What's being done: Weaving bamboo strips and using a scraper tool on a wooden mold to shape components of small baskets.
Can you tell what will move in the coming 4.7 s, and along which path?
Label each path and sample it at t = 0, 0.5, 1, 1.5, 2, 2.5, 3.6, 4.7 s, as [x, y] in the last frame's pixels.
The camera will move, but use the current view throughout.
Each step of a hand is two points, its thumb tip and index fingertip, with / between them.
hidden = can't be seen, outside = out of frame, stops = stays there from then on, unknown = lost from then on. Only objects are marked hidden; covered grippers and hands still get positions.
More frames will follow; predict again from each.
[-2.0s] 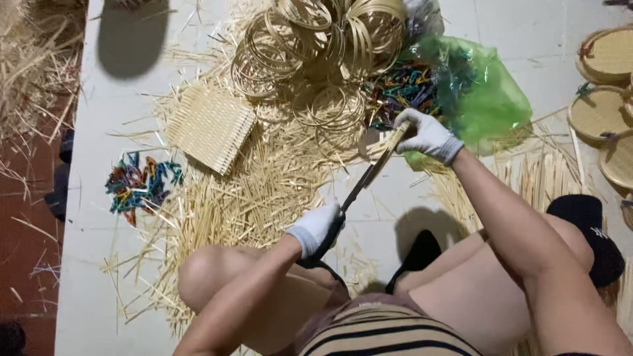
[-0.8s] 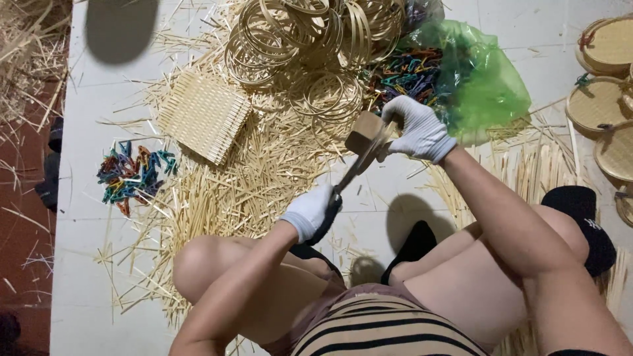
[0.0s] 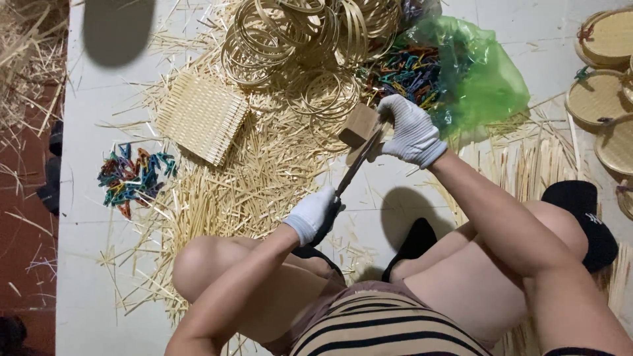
black scissors: [343, 186] [269, 176] [264, 189] stops
round wooden mold with block handle: [363, 130] [366, 134] [344, 143] [347, 148] [338, 173] [393, 204] [361, 202] [363, 198]
round woven bamboo tray: [375, 142] [375, 141] [355, 161] [353, 156] [358, 174] [444, 119] hidden hidden
left hand: [340, 206]/[334, 206] [278, 187]/[262, 193] [314, 140]/[338, 142] [326, 158]/[348, 183] [350, 199]/[346, 188] [284, 171]/[295, 168] [345, 180]/[342, 189] [364, 218]/[377, 204]
right hand: [365, 151]/[381, 111] [383, 144]/[387, 120] [361, 170]/[366, 139] [363, 161]/[367, 136] [356, 183]/[364, 156] [421, 223]/[429, 201] [373, 179]/[372, 182] [374, 189]/[374, 192]

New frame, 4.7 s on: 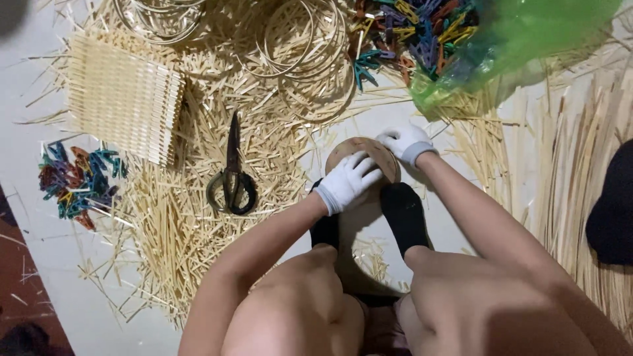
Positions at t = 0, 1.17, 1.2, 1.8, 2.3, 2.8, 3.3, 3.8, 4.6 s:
round wooden mold with block handle: [362, 168] [232, 137] stops
left hand: [365, 191]/[381, 173] [334, 154]/[331, 154] [335, 154]/[331, 154] [338, 150]/[333, 148] [326, 138]/[325, 136] [341, 150]/[335, 150] [332, 154]/[329, 153] [325, 152]/[321, 149] [324, 155]/[321, 145]
right hand: [381, 140]/[381, 139] [347, 140]/[350, 137] [347, 140]/[350, 136] [366, 149]/[373, 148] [387, 149]/[393, 148] [358, 144]/[360, 141] [359, 144]/[364, 144] [382, 133]/[386, 123] [503, 133]/[504, 128]

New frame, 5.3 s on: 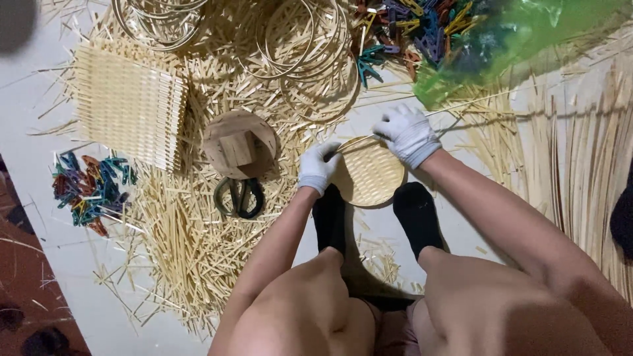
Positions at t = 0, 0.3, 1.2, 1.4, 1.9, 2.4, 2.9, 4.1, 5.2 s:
round woven bamboo tray: [368, 172] [368, 172] [367, 175] [368, 175] [370, 175] [369, 174] [366, 176] [383, 165] [372, 168]
long thin bamboo strip: [435, 113] [434, 110] [368, 142] [365, 142] [407, 156] [419, 162] hidden [401, 132] [363, 136]
orange plastic clip: hidden hidden hidden hidden hidden [430, 75] hidden [342, 181] [354, 200]
left hand: [339, 155]/[338, 145] [339, 157]/[339, 145] [347, 150]/[347, 145] [345, 149]/[347, 143] [345, 150]/[346, 146] [346, 148]/[347, 144] [343, 151]/[345, 144] [354, 151]/[345, 149] [344, 148]/[343, 142]
right hand: [376, 138]/[378, 132] [378, 137]/[377, 131] [374, 146]/[378, 139] [372, 145]/[375, 139] [386, 109]/[391, 106] [425, 89]/[427, 92] [359, 134]/[355, 129] [395, 124]/[402, 121] [383, 140]/[378, 134]

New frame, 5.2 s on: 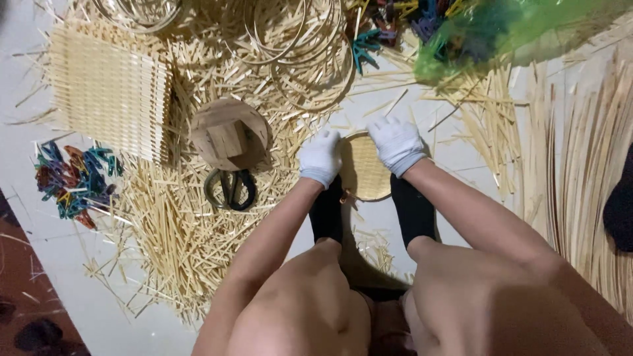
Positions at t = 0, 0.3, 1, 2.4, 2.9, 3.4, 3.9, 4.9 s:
long thin bamboo strip: [358, 133] [360, 133] [366, 135] hidden [363, 140] [369, 143] [358, 145] [367, 142]
orange plastic clip: [348, 199] [358, 204] [390, 203] hidden [388, 143] hidden hidden hidden
left hand: [339, 145]/[338, 139] [344, 142]/[353, 127] [345, 153]/[341, 141] [364, 137]/[360, 130] [339, 169]/[339, 150] [340, 172]/[339, 156] [342, 166]/[342, 152] [344, 156]/[350, 146]
right hand: [379, 136]/[374, 130] [367, 134]/[371, 127] [385, 142]/[387, 134] [393, 142]/[389, 133] [376, 153]/[391, 127] [377, 159]/[387, 131] [376, 147]/[375, 143] [379, 147]/[384, 141]

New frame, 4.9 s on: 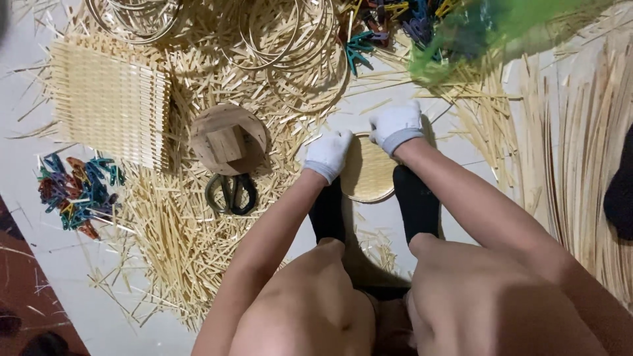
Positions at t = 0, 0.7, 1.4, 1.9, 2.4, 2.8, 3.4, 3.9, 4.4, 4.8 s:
round woven bamboo tray: [367, 167] [368, 171] [369, 166] [374, 117] [368, 98] [366, 100] [364, 135] [365, 126] [370, 128] [380, 145]
orange plastic clip: hidden [364, 138] [368, 140] [420, 104] [419, 89] [421, 97] [373, 184] [357, 140] [334, 77] [364, 190]
left hand: [340, 148]/[345, 138] [348, 146]/[347, 140] [355, 140]/[359, 132] [342, 141]/[346, 139] [352, 139]/[341, 118] [343, 140]/[336, 118] [328, 158]/[335, 150] [320, 151]/[316, 133] [312, 152]/[316, 145] [327, 156]/[323, 137]
right hand: [373, 137]/[378, 132] [365, 141]/[364, 129] [377, 135]/[374, 130] [413, 116]/[419, 99] [402, 126]/[398, 118] [399, 133]/[394, 124] [408, 109]/[404, 100] [418, 121]/[409, 105] [427, 126]/[429, 119] [415, 144]/[415, 146]

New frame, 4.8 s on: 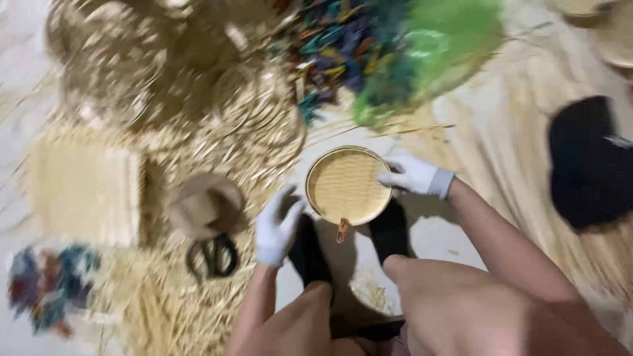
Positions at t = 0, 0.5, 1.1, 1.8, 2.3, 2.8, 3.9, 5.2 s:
round wooden mold with block handle: [206, 206] [206, 206] [206, 206] [206, 206] [206, 206] [206, 206] [335, 209] [335, 206]
round woven bamboo tray: [348, 186] outside hidden hidden hidden hidden hidden hidden
square woven bamboo mat: [85, 193] [85, 193] [85, 193] [90, 198] [84, 223] [319, 190] [329, 204] [328, 206]
left hand: [301, 204]/[294, 188] [279, 206]/[274, 192] [167, 207]/[156, 202] [150, 169]/[141, 175] [138, 230]/[147, 252] [244, 237]/[246, 228] [344, 226]/[324, 189] [343, 222]/[325, 185]
right hand: [378, 180]/[379, 182] outside [356, 260]/[350, 256] [355, 248]/[350, 247] [342, 231]/[336, 229] [370, 188]/[367, 167] [367, 187]/[359, 184] [366, 187]/[358, 185]

